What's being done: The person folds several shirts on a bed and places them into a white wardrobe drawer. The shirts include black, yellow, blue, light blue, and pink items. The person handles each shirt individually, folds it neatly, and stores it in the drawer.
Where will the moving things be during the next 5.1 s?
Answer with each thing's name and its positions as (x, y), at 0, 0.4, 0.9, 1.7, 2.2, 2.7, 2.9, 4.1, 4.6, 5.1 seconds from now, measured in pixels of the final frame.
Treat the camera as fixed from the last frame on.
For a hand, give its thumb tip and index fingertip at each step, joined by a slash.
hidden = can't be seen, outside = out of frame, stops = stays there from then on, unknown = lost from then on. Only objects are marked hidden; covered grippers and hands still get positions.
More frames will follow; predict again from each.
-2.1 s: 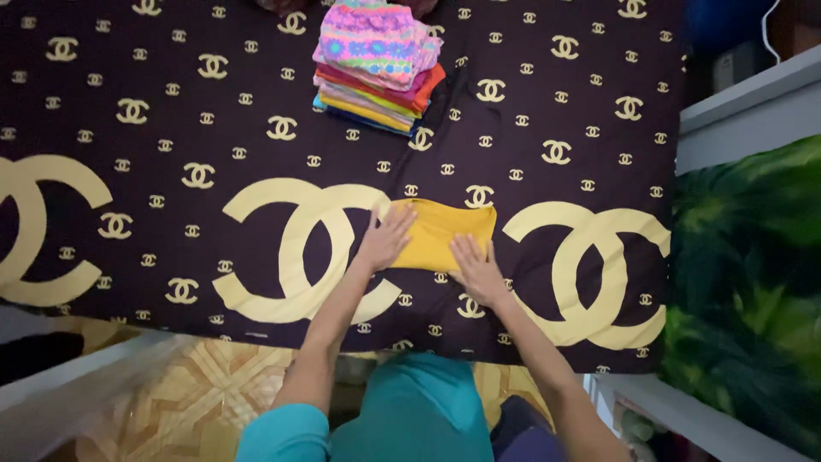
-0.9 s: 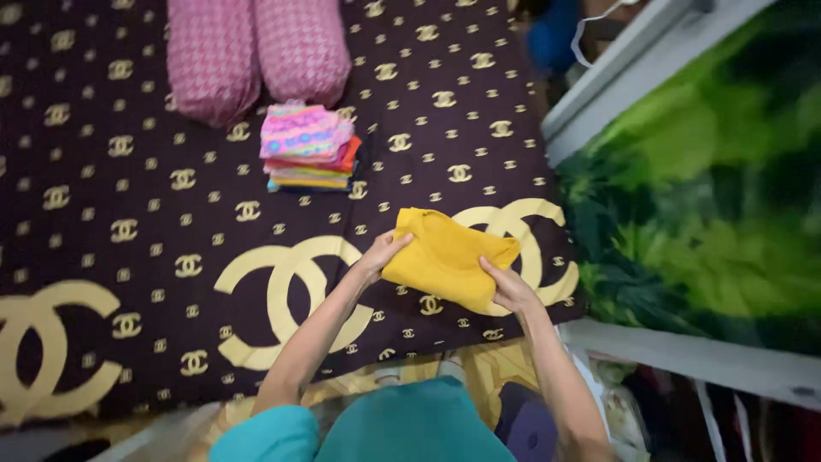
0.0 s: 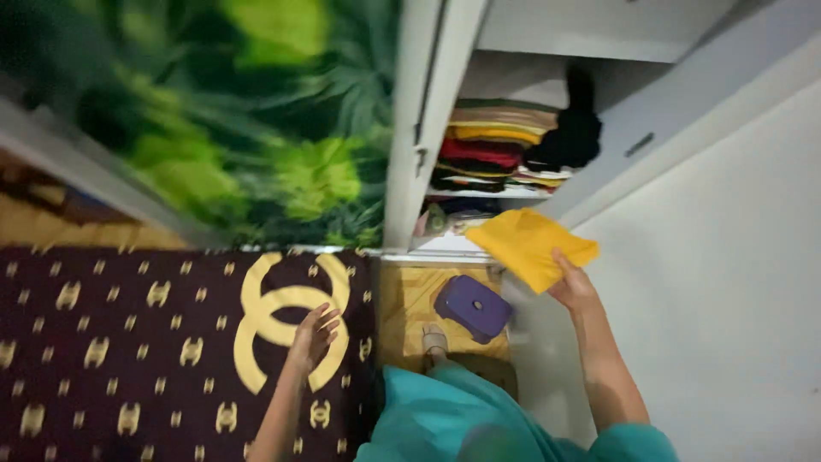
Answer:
folded yellow shirt: (530, 246) (612, 158) (596, 107) (585, 113) (590, 115) (580, 129) (581, 124) (586, 112) (583, 113) (578, 113)
left hand: (321, 310)/(327, 305) (390, 241)/(395, 241) (424, 218)/(428, 221) (410, 219)/(415, 219) (411, 216)/(414, 219) (419, 217)/(420, 222) (420, 225)/(420, 227) (424, 219)/(426, 224) (423, 209)/(429, 217) (404, 224)/(408, 230)
right hand: (552, 243)/(542, 240) (630, 157)/(623, 150) (600, 113)/(592, 112) (558, 105)/(581, 105) (556, 120)/(559, 115) (602, 143)/(590, 161) (602, 133)/(575, 141) (552, 97)/(568, 91) (539, 114)/(545, 120) (538, 111)/(545, 102)

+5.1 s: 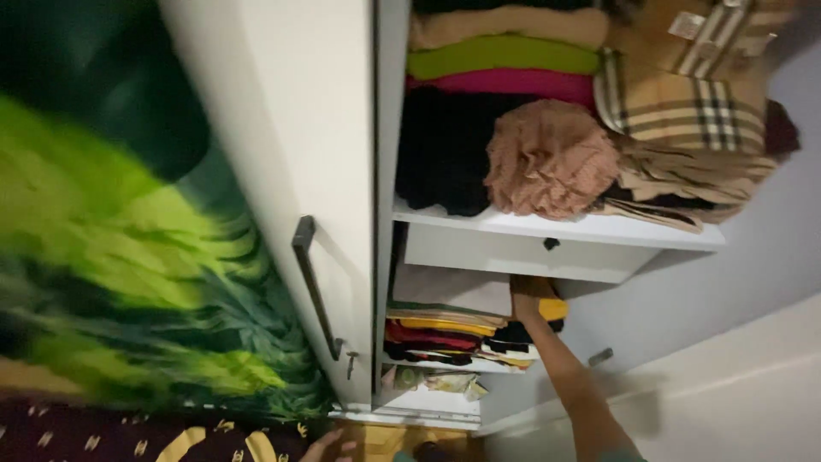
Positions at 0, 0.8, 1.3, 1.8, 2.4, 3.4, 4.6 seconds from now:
left hand: (343, 427)/(350, 430) outside outside outside outside outside outside
right hand: (502, 295)/(510, 284) (381, 318)/(370, 299) unknown

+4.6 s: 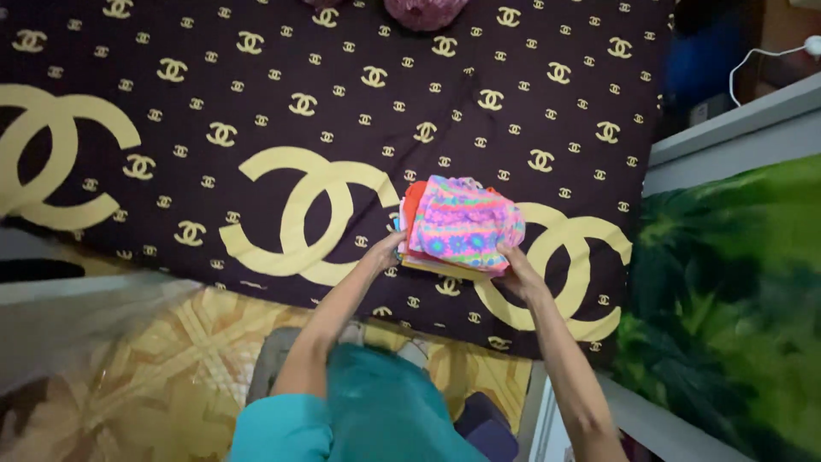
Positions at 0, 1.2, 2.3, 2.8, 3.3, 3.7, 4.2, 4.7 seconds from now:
stack of colorful folded clothes with pink patterned top: (462, 226) (437, 217) (442, 216) (449, 216) (559, 246) (547, 285) (540, 279) (547, 272)
folded royal blue shirt: hidden (415, 255) (415, 255) (415, 255) (415, 255) (415, 255) (415, 255) (425, 233)
folded light blue shirt: (399, 226) (374, 237) stops
left hand: (424, 225)/(420, 230) (383, 223)/(384, 219) (400, 230)/(392, 232) (422, 215)/(411, 215) (508, 252)/(503, 231) (514, 289)/(508, 267) (410, 275)/(416, 263) (419, 241)/(401, 239)
right hand: (490, 237)/(492, 232) (464, 224)/(485, 231) (469, 218)/(480, 234) (476, 228)/(474, 240) (585, 269)/(591, 269) (572, 298)/(586, 301) (562, 295)/(578, 300) (564, 280)/(612, 284)

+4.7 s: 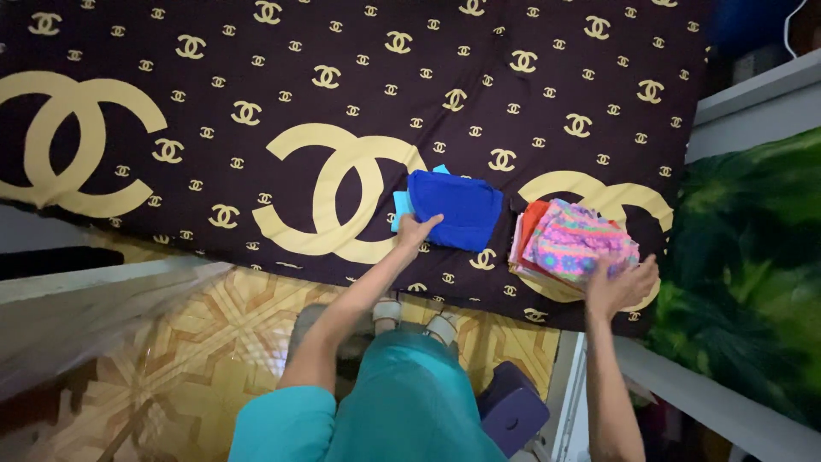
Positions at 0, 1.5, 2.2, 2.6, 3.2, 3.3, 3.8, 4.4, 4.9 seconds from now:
folded royal blue shirt: (454, 209) (320, 165) (320, 165) (320, 165) (320, 165) (320, 165) (322, 165) (325, 198) (316, 196)
folded light blue shirt: (402, 208) (453, 215) (461, 206) stops
left hand: (442, 217)/(423, 216) (415, 218)/(403, 215) (420, 177)/(422, 176) (430, 190)/(429, 174) (432, 206)/(433, 181) (425, 211)/(426, 186) (309, 179)/(278, 189) (311, 222)/(299, 221) (297, 210)/(278, 208)
right hand: (600, 253)/(651, 255) (487, 239)/(495, 242) (499, 212)/(513, 206) (464, 233)/(485, 211) (468, 230)/(492, 207) (468, 234)/(490, 213) (466, 230)/(490, 215) (369, 194)/(377, 190) (354, 174)/(360, 177)

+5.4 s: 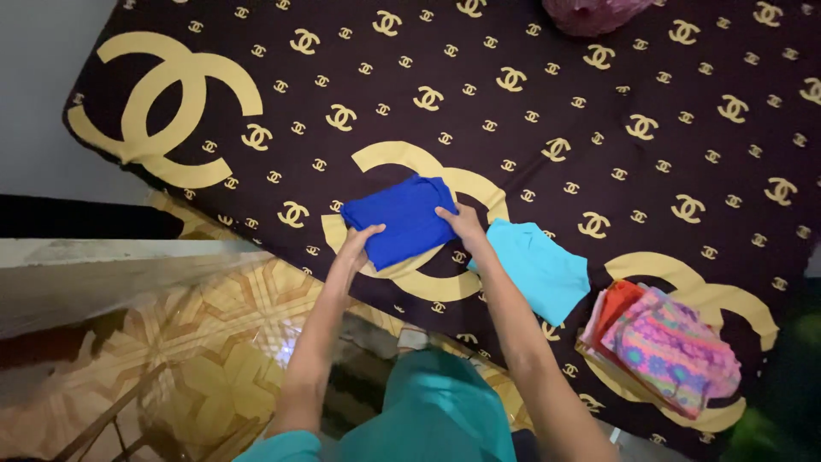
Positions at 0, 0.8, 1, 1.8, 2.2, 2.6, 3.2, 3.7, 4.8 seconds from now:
folded royal blue shirt: (400, 221) (778, 362) outside outside outside outside outside outside outside
left hand: (389, 223)/(378, 214) (776, 248)/(740, 261) outside/(809, 320) outside outside outside outside outside outside
right hand: (435, 206)/(444, 204) outside outside outside outside outside outside outside outside

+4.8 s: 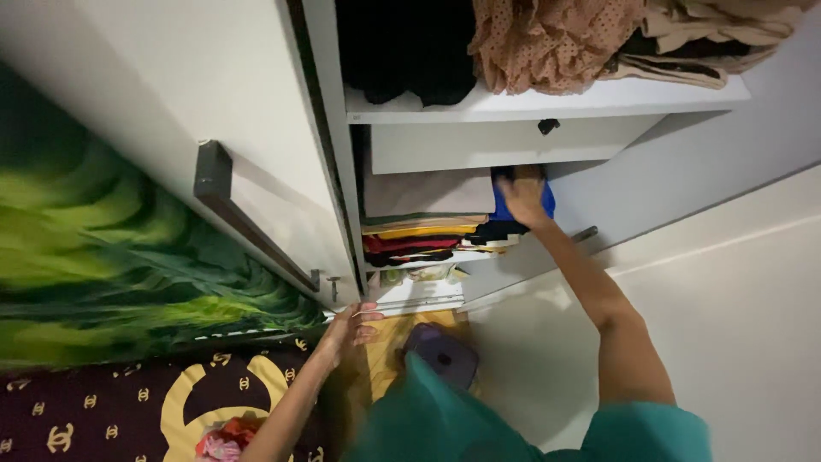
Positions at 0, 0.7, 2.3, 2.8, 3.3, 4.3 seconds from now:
left hand: (357, 303)/(376, 304) (360, 301)/(380, 302) (316, 351)/(334, 354) outside outside outside
right hand: (499, 180)/(507, 188) (482, 148)/(490, 164) (505, 185)/(510, 171) unknown

